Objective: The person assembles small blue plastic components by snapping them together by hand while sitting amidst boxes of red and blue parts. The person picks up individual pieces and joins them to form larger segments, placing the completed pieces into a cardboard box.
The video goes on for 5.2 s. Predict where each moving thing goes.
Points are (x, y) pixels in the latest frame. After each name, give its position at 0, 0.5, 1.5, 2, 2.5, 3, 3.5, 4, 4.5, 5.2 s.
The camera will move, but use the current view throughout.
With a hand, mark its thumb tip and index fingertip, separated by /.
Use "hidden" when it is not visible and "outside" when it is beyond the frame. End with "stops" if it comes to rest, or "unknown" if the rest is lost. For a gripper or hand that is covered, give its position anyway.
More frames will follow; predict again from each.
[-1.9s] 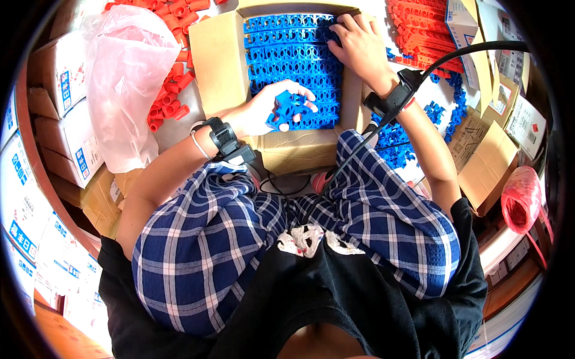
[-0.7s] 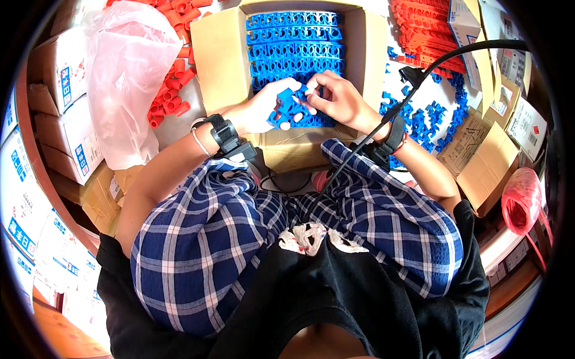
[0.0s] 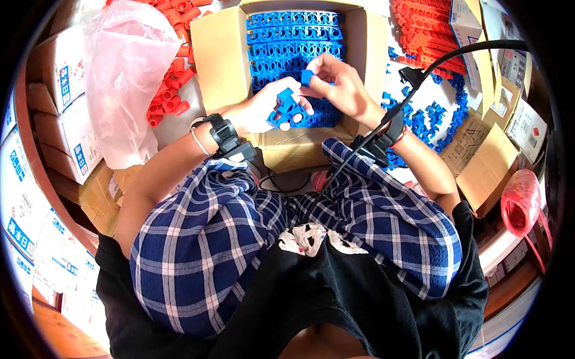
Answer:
small blue plastic clip: (307, 77) (270, 28) (269, 28) (271, 29) hidden hidden hidden hidden hidden hidden
small blue plastic clip: hidden hidden hidden hidden hidden hidden (291, 91) (292, 95) (293, 48) (286, 27)
left hand: (298, 81)/(312, 103) (301, 84)/(320, 98) (311, 88)/(328, 103) (311, 88)/(329, 104) (310, 87)/(326, 101) (298, 74)/(309, 97) (298, 75)/(309, 96) (296, 74)/(308, 97) (286, 66)/(308, 100) (295, 71)/(310, 102)
right hand: (308, 79)/(309, 74) (270, 30)/(272, 22) (266, 30)/(267, 23) (268, 31)/(269, 25) (267, 29)/(268, 22) (294, 87)/(292, 75) (294, 98)/(291, 76) (302, 98)/(295, 89) (298, 46)/(297, 39) (281, 28)/(283, 24)

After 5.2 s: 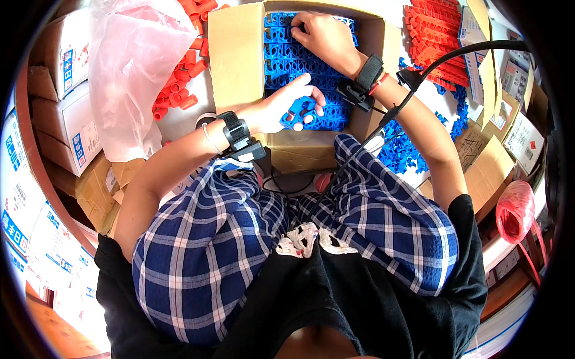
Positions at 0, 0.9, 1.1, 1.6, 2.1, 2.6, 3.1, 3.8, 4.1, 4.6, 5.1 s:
small blue plastic clip: hidden hidden hidden (307, 95) (317, 97) (323, 103) (324, 102) (310, 29) (314, 28) hidden hidden
left hand: (308, 73)/(320, 105) (309, 74)/(321, 105) (310, 74)/(321, 105) (302, 72)/(314, 96) (315, 88)/(320, 101) (319, 95)/(321, 98) (319, 88)/(325, 95) (316, 86)/(323, 100) (316, 86)/(323, 101) (316, 87)/(322, 102) (303, 71)/(321, 92)
right hand: (295, 29)/(297, 25) (317, 37)/(318, 30) (319, 41)/(319, 33) (310, 104)/(312, 92) (323, 95)/(320, 90) (325, 96)/(315, 92) (323, 96)/(321, 97) (308, 28)/(309, 25) (307, 32)/(309, 29) (308, 32)/(308, 26) (314, 105)/(315, 96)

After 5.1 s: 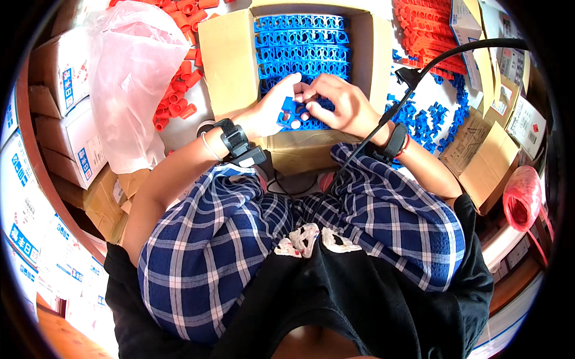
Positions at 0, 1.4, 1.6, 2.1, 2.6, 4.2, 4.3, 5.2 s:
small blue plastic clip: hidden (330, 41) (322, 29) (313, 32) (312, 33) hidden hidden hidden
small blue plastic clip: hidden hidden hidden hidden hidden (299, 105) (299, 106) (324, 77)
left hand: (298, 73)/(317, 92) (305, 83)/(313, 101) stops
right hand: (311, 105)/(311, 97) (330, 52)/(324, 33) (325, 36)/(315, 20) (319, 37)/(301, 21) (314, 37)/(304, 19) (306, 107)/(308, 102) (307, 106)/(309, 102) (330, 75)/(322, 71)

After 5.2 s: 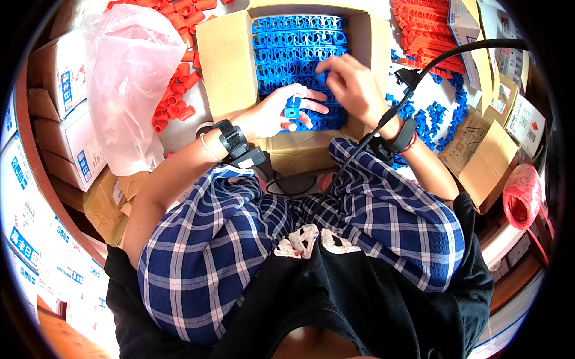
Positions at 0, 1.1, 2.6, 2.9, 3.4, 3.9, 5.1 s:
handful of blue plastic clips: (292, 109) (293, 108) (293, 114) (292, 117) stops
small blue plastic clip: (323, 77) (324, 30) hidden hidden hidden hidden hidden
small blue plastic clip: (294, 102) (294, 102) (296, 98) (302, 99) (304, 98) (308, 105) (332, 28)
left hand: (305, 88)/(321, 99) (308, 90)/(322, 99) (289, 72)/(306, 99) (297, 75)/(309, 104) (306, 99)/(307, 116) (310, 114)/(303, 125) (316, 104)/(329, 109)
right hand: (329, 75)/(321, 71) (322, 31)/(322, 26) (300, 105)/(297, 95) (310, 103)/(309, 90) (313, 103)/(305, 86) (313, 106)/(311, 99) (336, 30)/(340, 27)

